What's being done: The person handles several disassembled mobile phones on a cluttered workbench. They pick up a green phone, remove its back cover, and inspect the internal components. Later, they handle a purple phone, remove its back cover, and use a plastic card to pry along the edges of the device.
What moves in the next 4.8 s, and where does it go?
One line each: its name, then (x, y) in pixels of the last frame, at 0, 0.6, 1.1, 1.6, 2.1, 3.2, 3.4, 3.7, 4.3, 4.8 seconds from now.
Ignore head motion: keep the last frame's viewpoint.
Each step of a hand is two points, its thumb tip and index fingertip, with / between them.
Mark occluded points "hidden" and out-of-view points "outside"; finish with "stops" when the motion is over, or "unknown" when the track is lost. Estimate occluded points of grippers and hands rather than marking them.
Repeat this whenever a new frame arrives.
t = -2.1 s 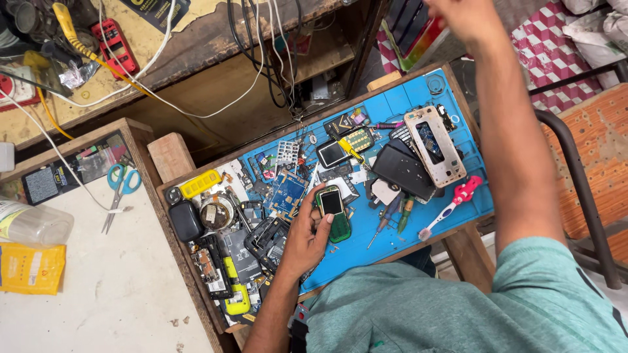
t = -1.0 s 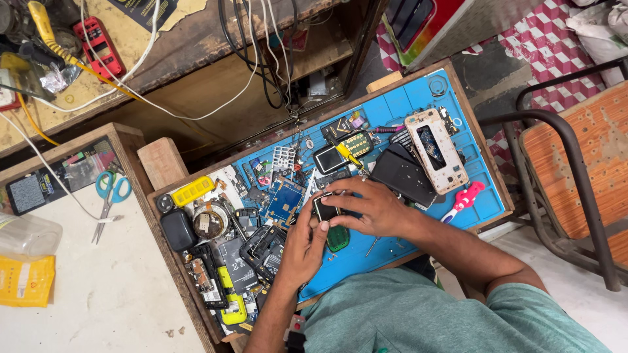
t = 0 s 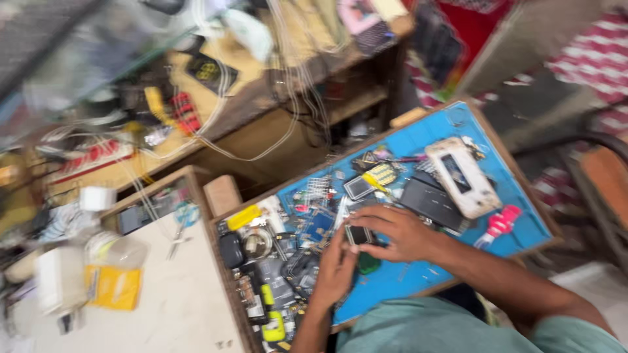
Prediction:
green phone board with screen: (362, 245) (375, 254) (372, 248) (366, 251) (362, 246) (297, 251) (281, 252) (268, 248) (265, 253) (254, 258)
black phone chassis with battery: (300, 274) (300, 274) (300, 274) (300, 274) (300, 274) (300, 274) (300, 274) (300, 274) (307, 279) (308, 285)
left hand: (355, 248)/(348, 221) (365, 253)/(359, 223) (364, 251)/(357, 222) (360, 249)/(352, 221) (353, 242)/(352, 216) (285, 248)/(291, 225) (260, 248)/(271, 226) (243, 249)/(260, 227) (240, 253)/(264, 242) (229, 263)/(256, 251)
right hand: (364, 251)/(355, 225) (373, 257)/(367, 231) (372, 258)/(365, 230) (369, 258)/(361, 230) (401, 227)/(401, 201) (452, 234)/(463, 216) (459, 231)/(473, 219) (434, 236)/(446, 221) (355, 303)/(350, 289) (386, 267)/(388, 262)

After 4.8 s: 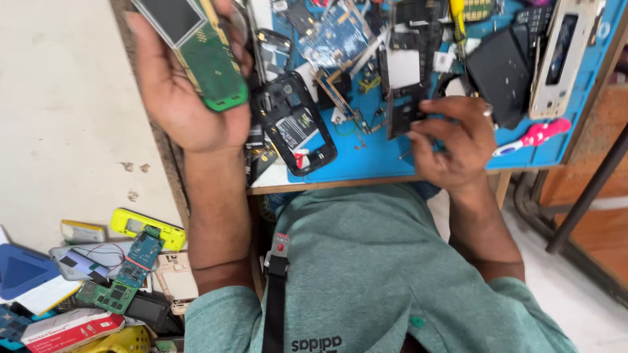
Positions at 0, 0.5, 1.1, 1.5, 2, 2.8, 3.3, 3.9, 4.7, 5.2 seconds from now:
green phone board with screen: (199, 41) (195, 11) (212, 30) (239, 47) (267, 53) (281, 51) (288, 54) (282, 54) (273, 71) (269, 67)
white and gold smartphone frame: (561, 54) (561, 54) (561, 54) (561, 54) (561, 54) (540, 54) (606, 47) (586, 38) (587, 44) (595, 50)
black phone back cover: (498, 76) (498, 76) (498, 76) (498, 76) (498, 76) (498, 76) (498, 76) (498, 76) (506, 81) outside
black phone chassis with battery: (295, 124) (302, 111) (302, 139) stops
left hand: (136, 32)/(204, 26) (128, 5)/outside (154, 7)/outside (183, 18)/outside (268, 51)/outside (287, 24)/outside (288, 43)/outside (292, 48)/outside (282, 64)/(284, 6) (266, 57)/(273, 11)
right hand: (412, 130)/(422, 126) (329, 165)/(321, 156) (514, 114)/(548, 104) outside (538, 91)/outside (517, 112)/(592, 84) (558, 98)/(627, 80) (528, 102)/(599, 73) (504, 124)/(520, 125) outside

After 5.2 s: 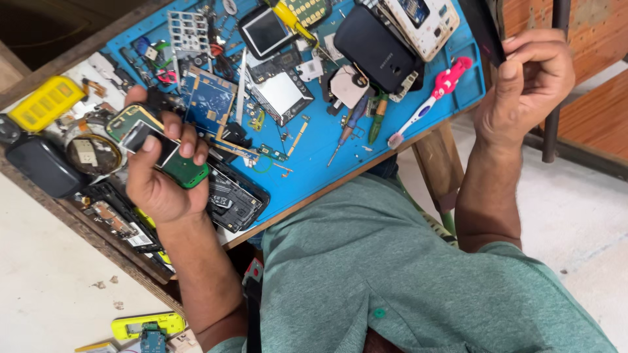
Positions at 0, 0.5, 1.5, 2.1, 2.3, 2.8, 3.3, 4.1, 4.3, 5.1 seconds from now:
green phone board with screen: (159, 146) (142, 155) (109, 203) (151, 164) (203, 118) (246, 104) (264, 112) (244, 103) (246, 97) (255, 106)
silver metal keypad frame: (190, 46) hidden hidden (280, 75) (282, 63) (269, 104) (309, 125) (304, 86) (313, 80) (308, 86)
black phone back cover: (483, 24) (414, 37) (391, 55) stops
left hand: (147, 142)/(140, 100) (93, 176)/(106, 107) (84, 205)/(73, 162) (145, 157)/(129, 105) (239, 119)/(192, 70) (287, 104)/(244, 62) (302, 120)/(272, 73) (265, 89)/(232, 41) (251, 82)/(228, 37) (233, 87)/(233, 41)
right hand: (508, 67)/(513, 57) (422, 87)/(446, 83) unknown

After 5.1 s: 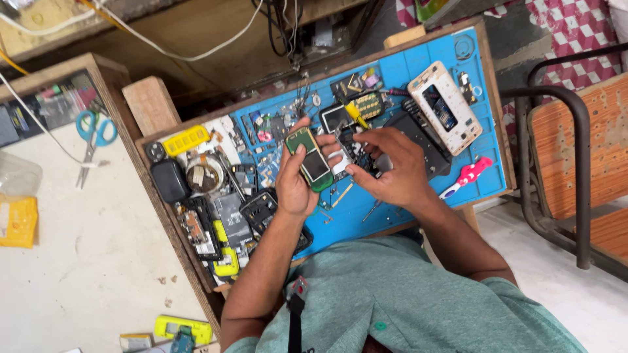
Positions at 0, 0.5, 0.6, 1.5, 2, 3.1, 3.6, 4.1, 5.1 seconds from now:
green phone board with screen: (310, 159) (310, 151) (309, 152) (320, 156) (323, 156) (304, 159) (304, 156) stops
silver metal keypad frame: (353, 145) (331, 146) (342, 144) hidden hidden (359, 151) (372, 142) (305, 156) (308, 155)
left hand: (299, 143)/(306, 116) (296, 151)/(299, 109) (301, 155)/(297, 109) (321, 162)/(321, 116) (322, 160)/(323, 116) (264, 142)/(304, 122) (265, 141)/(302, 117) (267, 137)/(304, 115) (313, 152)/(308, 114)
right hand: (346, 167)/(355, 133) (328, 170)/(335, 134) (337, 166)/(344, 130) (324, 165)/(317, 143) (323, 161)/(318, 145) (359, 167)/(364, 142) (375, 148)/(377, 146) (314, 161)/(306, 145) (318, 162)/(305, 135)

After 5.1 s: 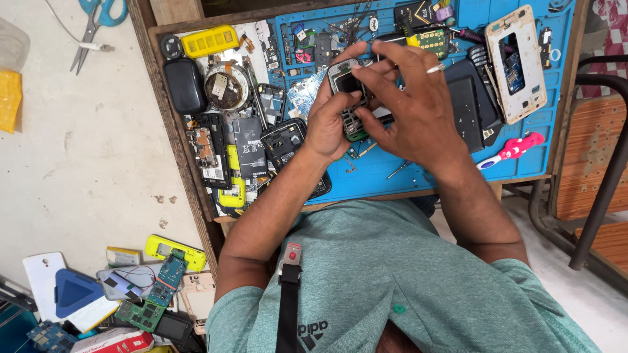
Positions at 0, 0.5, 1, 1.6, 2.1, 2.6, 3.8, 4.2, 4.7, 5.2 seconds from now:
green phone board with screen: (351, 100) (360, 104) (361, 110) (378, 120) (397, 95) stops
silver metal keypad frame: (351, 99) (360, 103) (361, 109) (380, 115) (399, 94) stops
left hand: (356, 96)/(360, 47) (364, 93)/(366, 45) (361, 101)/(373, 43) (378, 124)/(389, 60) (383, 104)/(392, 83) (381, 96)/(396, 75) (384, 100)/(393, 77) (383, 98)/(393, 75) (388, 104)/(400, 80) (386, 101)/(394, 69)
right hand: (361, 110)/(359, 72) (362, 145)/(367, 61) (366, 146)/(371, 71) (394, 99)/(390, 81) (433, 78)/(426, 63) (425, 88)/(429, 54) (411, 92)/(422, 58) (412, 90)/(424, 55) (407, 96)/(423, 58) (405, 114)/(420, 65)

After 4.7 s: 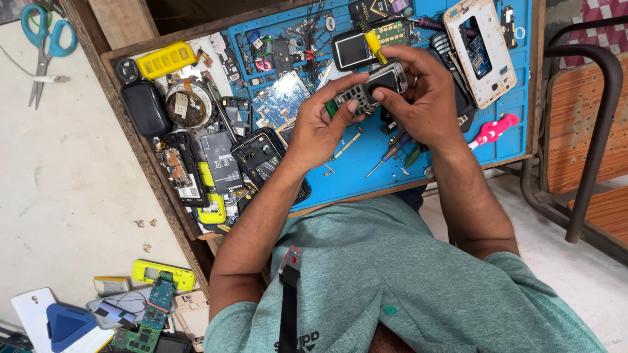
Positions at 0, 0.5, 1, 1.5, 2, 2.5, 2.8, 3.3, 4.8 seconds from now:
left hand: (355, 103)/(363, 77) (351, 101)/(356, 68) (350, 100)/(360, 74) (349, 99)/(359, 74) (352, 103)/(358, 77) (353, 103)/(359, 78) (349, 100)/(356, 78) (341, 96)/(354, 76) (367, 120)/(361, 82)
right hand: (373, 93)/(383, 53) (373, 111)/(380, 61) (390, 91)/(390, 58) (391, 98)/(395, 56) (389, 96)/(392, 60) (382, 89)/(388, 62) (377, 112)/(386, 65) (376, 114)/(383, 63) (387, 117)/(388, 74)

